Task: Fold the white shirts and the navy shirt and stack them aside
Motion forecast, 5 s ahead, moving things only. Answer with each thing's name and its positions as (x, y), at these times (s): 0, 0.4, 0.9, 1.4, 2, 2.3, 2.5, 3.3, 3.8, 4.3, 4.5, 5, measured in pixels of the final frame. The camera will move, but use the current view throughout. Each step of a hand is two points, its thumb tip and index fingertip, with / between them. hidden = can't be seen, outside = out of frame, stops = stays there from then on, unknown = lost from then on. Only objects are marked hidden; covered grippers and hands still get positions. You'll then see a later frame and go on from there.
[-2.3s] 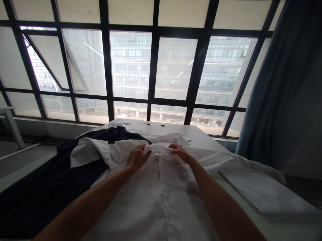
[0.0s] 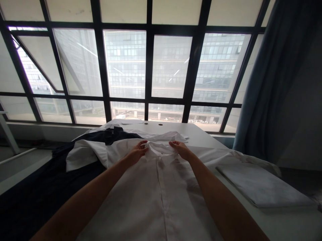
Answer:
left hand: (148, 149)/(148, 142) (147, 145)/(145, 142) (147, 144)/(144, 143) (145, 144)/(143, 143) (160, 162)/(163, 163) (159, 155)/(161, 158) (161, 158)/(162, 160) (163, 163)/(161, 163) (162, 161)/(160, 161) (149, 147)/(149, 148) (148, 147)/(147, 149) (146, 144)/(145, 147)
right hand: (169, 143)/(170, 145) (171, 151)/(174, 152) (167, 154)/(171, 156) (169, 160)/(172, 159) (166, 151)/(166, 147) (167, 154)/(166, 148) (167, 154)/(165, 147) (165, 143)/(165, 142) (162, 155)/(162, 153) (167, 150)/(165, 149) (169, 151)/(165, 149) (168, 144)/(167, 148)

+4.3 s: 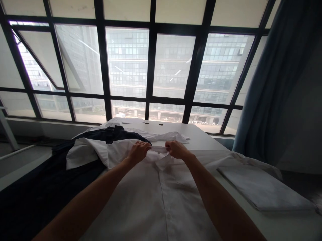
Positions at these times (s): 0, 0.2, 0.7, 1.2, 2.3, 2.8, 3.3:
white long-sleeved button-up shirt: (162, 190) (161, 190) (162, 190) (161, 190) (161, 188) (158, 180) (159, 177)
left hand: (151, 147)/(150, 148) (149, 147)/(149, 148) (147, 144)/(146, 147) (146, 142)/(145, 146) (139, 151)/(139, 146) (131, 133)/(128, 133) (134, 136)/(133, 129)
right hand: (169, 150)/(166, 150) (170, 152)/(167, 149) (169, 144)/(169, 148) (171, 156)/(167, 149) (179, 141)/(177, 143) (179, 135)/(180, 134) unknown

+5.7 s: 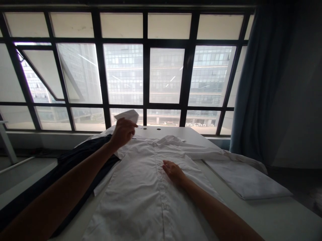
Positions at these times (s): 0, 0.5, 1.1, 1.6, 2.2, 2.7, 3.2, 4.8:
white long-sleeved button-up shirt: (159, 185) (160, 186) (161, 190) (160, 188) (161, 191) (161, 191) (159, 182) (159, 178)
left hand: (130, 130)/(132, 136) (170, 190)/(169, 195) (162, 166)/(164, 161) (138, 162)/(140, 162) (131, 162)/(135, 159) (125, 160)/(130, 159) (143, 143)/(147, 143) unknown
right hand: (162, 165)/(162, 161) (169, 164)/(166, 173) (187, 175)/(184, 174) (193, 197)/(190, 190) (200, 190)/(202, 190) (200, 200)/(212, 203) (196, 193)/(202, 193) (200, 192)/(197, 189)

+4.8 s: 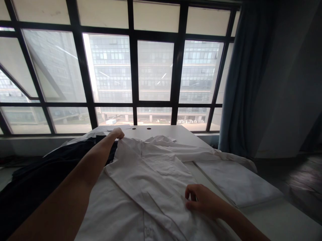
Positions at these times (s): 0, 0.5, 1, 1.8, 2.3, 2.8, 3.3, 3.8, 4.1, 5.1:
white long-sleeved button-up shirt: (143, 191) (144, 191) (143, 193) (142, 211) (143, 203) (142, 202) (141, 201) (141, 206) (141, 204) (141, 208)
right hand: (189, 206)/(187, 202) (189, 206)/(187, 201) (188, 206)/(187, 202) (191, 233)/(189, 214) (181, 213)/(185, 213) (180, 209)/(182, 211) (175, 209)/(169, 201) outside/(148, 217) outside/(148, 216) outside/(147, 218)

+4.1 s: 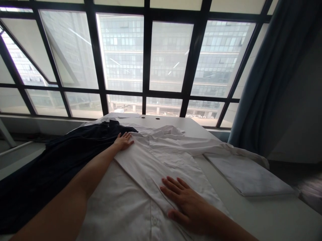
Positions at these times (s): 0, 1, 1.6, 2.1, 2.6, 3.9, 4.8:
white long-sleeved button-up shirt: (151, 180) (151, 183) (151, 177) (151, 180) (150, 185) (148, 197) (148, 196)
left hand: (133, 141)/(133, 135) (130, 148)/(130, 142) stops
right hand: (168, 215)/(159, 188) (167, 218)/(158, 189) (204, 142)/(207, 142) (182, 145)/(184, 133) (172, 165)/(169, 157) (182, 167)/(177, 167) (164, 174)/(164, 164)

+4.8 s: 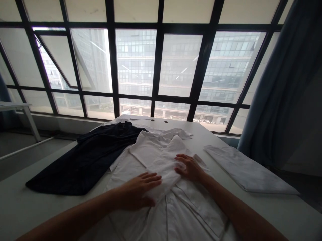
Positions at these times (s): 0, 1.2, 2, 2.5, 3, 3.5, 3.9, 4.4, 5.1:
white long-sleeved button-up shirt: (164, 182) (165, 180) (165, 181) (165, 181) (165, 182) (162, 177) (161, 177) (162, 175) (161, 174)
left hand: (156, 203)/(163, 183) (156, 201)/(162, 187) (132, 193)/(138, 186) (152, 200)/(161, 183) (165, 201)/(172, 189) (170, 197)/(176, 177) (170, 197)/(176, 176) (168, 184)/(173, 168) (134, 148)/(131, 149)
right hand: (176, 168)/(175, 160) (177, 164)/(177, 158) (191, 158)/(190, 154) (188, 160)/(189, 156) (181, 165)/(181, 158) (176, 146)/(179, 142) (178, 143)/(180, 139) (170, 160)/(171, 154) (198, 160)/(191, 155)

